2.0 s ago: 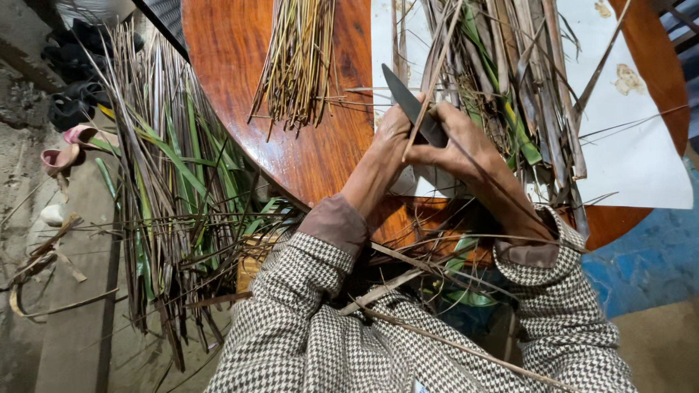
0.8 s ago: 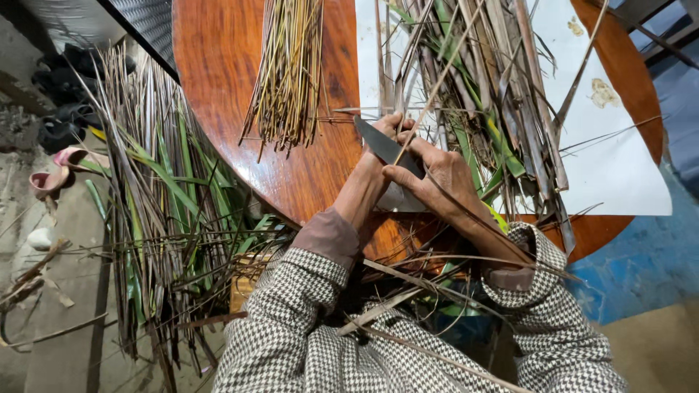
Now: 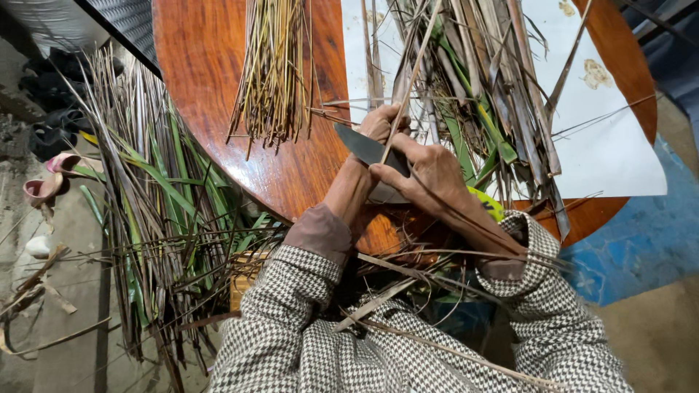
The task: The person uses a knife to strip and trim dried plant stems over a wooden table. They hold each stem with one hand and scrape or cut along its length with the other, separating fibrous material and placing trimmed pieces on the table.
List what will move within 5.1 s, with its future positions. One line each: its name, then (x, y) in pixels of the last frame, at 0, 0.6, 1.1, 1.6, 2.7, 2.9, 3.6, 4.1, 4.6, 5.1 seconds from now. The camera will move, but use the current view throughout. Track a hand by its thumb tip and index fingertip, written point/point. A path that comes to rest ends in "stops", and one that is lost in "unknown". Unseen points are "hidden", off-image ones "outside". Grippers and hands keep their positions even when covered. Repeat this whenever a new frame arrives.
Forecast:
knife with lime-green handle: (398, 164) (409, 169) (450, 180) (451, 142) (437, 158) (431, 164) (426, 169) (434, 162) (428, 168) (425, 171)
long thin dried palm stem: (415, 74) (421, 60) (408, 52) (414, 43) (448, 65) (452, 59) (432, 50) (440, 51) (449, 48) (468, 54)
left hand: (395, 97)/(396, 117) (416, 99)/(416, 102) (386, 91)/(386, 100) (393, 113)/(391, 122) (357, 144)/(359, 156) (377, 130)/(385, 129) (385, 113)/(388, 112) (384, 116)/(382, 122) (389, 110)/(389, 112) (384, 124)/(381, 123)
right hand: (374, 163)/(395, 157) (386, 194)/(398, 163) (450, 157)/(414, 139) (441, 102)/(434, 88) (423, 122)/(407, 99) (413, 130)/(398, 107) (408, 137)/(392, 108) (418, 129)/(402, 97) (410, 135)/(397, 107) (406, 145)/(393, 118)

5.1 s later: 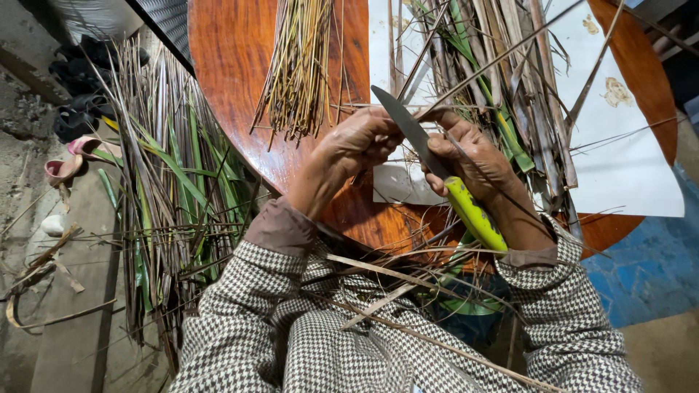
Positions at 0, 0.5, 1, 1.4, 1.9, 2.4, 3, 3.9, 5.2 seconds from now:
knife with lime-green handle: (443, 172) (441, 168) (447, 173) (441, 173) (442, 173) (469, 155) (437, 186) (452, 170) (455, 167)
long thin dried palm stem: (494, 62) (493, 62) (476, 64) (470, 60) (465, 61) (465, 73) (469, 63) (476, 66) (474, 73)
left hand: (405, 125)/(402, 124) (418, 130)/(412, 131) (407, 134)/(410, 139) (410, 138)/(408, 142) (407, 139)/(400, 135) (397, 158)/(392, 166) (396, 138)/(391, 139) (401, 143)/(402, 151) (388, 158)/(393, 162)
right hand: (427, 146)/(415, 120) (423, 138)/(414, 115) (431, 145)/(420, 123) (424, 144)/(421, 125) (423, 139)/(420, 121) (457, 112)/(455, 98) (420, 157)/(407, 131) (435, 134)/(428, 113) (437, 128)/(430, 114)

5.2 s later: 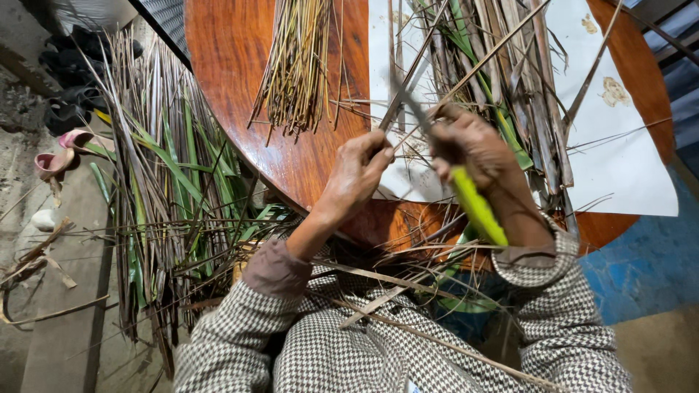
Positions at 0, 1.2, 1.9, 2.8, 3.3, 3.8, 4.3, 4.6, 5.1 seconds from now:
knife with lime-green handle: (453, 165) (449, 172) (436, 177) (439, 158) (438, 143) (451, 138) (455, 136) (458, 132) (436, 153)
long thin dried palm stem: (474, 70) (483, 72) (467, 63) (443, 56) (437, 52) (464, 53) stops
left hand: (386, 155)/(392, 159) (396, 154)/(403, 160) (406, 139)/(400, 137) (397, 131)/(400, 137) (406, 106)/(408, 108) (410, 114)/(408, 119) (402, 122)/(400, 130) (401, 124)/(398, 130) (404, 114)/(409, 114)
right hand: (436, 125)/(429, 111) (439, 135)/(426, 118) (418, 141)/(411, 129) (424, 122)/(416, 109) (421, 108)/(415, 95) (437, 108)/(432, 96) (443, 103)/(437, 91) (450, 104)/(445, 93) (420, 121)/(415, 106)

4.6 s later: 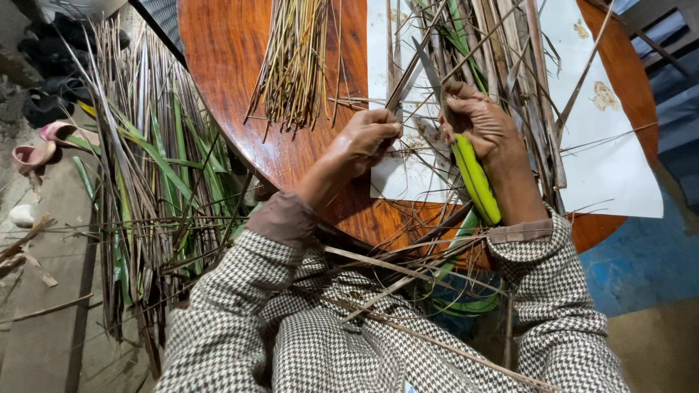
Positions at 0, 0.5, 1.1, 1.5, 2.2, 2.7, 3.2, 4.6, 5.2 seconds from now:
knife with lime-green handle: (457, 133) (435, 154) (447, 138) (442, 140) (444, 137) (442, 144) (446, 140) (455, 136) (456, 136)
long thin dried palm stem: (464, 59) (465, 57) (481, 53) (472, 51) (466, 49) (479, 53) (455, 67) (449, 87) (432, 100)
left hand: (401, 125)/(397, 130) (404, 114)/(409, 114) (397, 115)/(398, 122) (409, 106)/(408, 114) (402, 114)/(404, 124) (405, 115)/(406, 118) (382, 130)/(385, 136) (367, 146)/(370, 151) (379, 133)/(382, 136)
right hand: (449, 105)/(444, 94) (420, 122)/(415, 106) (431, 106)/(429, 100) (427, 109)/(427, 99) (431, 107)/(428, 94) (428, 113)/(426, 101) (432, 106)/(428, 93) (445, 104)/(441, 96) (445, 108)/(445, 100)

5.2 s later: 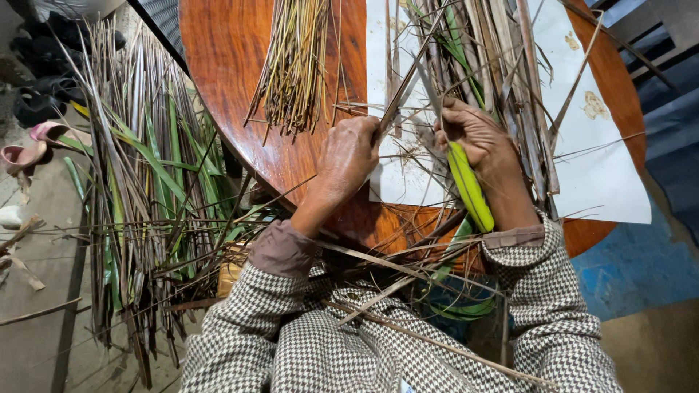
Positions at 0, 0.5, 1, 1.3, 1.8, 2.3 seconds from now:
knife with lime-green handle: (451, 142) (429, 162) (447, 149) (451, 146) (439, 150) (442, 150)
long thin dried palm stem: (428, 106) (428, 103) (422, 112) (412, 122) stops
left hand: (376, 137)/(379, 140) (393, 124)/(395, 125) (382, 146)/(382, 145) (374, 154)/(373, 153) (401, 129)/(402, 130) (399, 137)/(400, 139)
right hand: (441, 115)/(441, 106) (413, 130)/(408, 120) (433, 116)/(431, 112) (440, 113)/(437, 107) (429, 123)/(424, 112) (430, 119)/(425, 110)

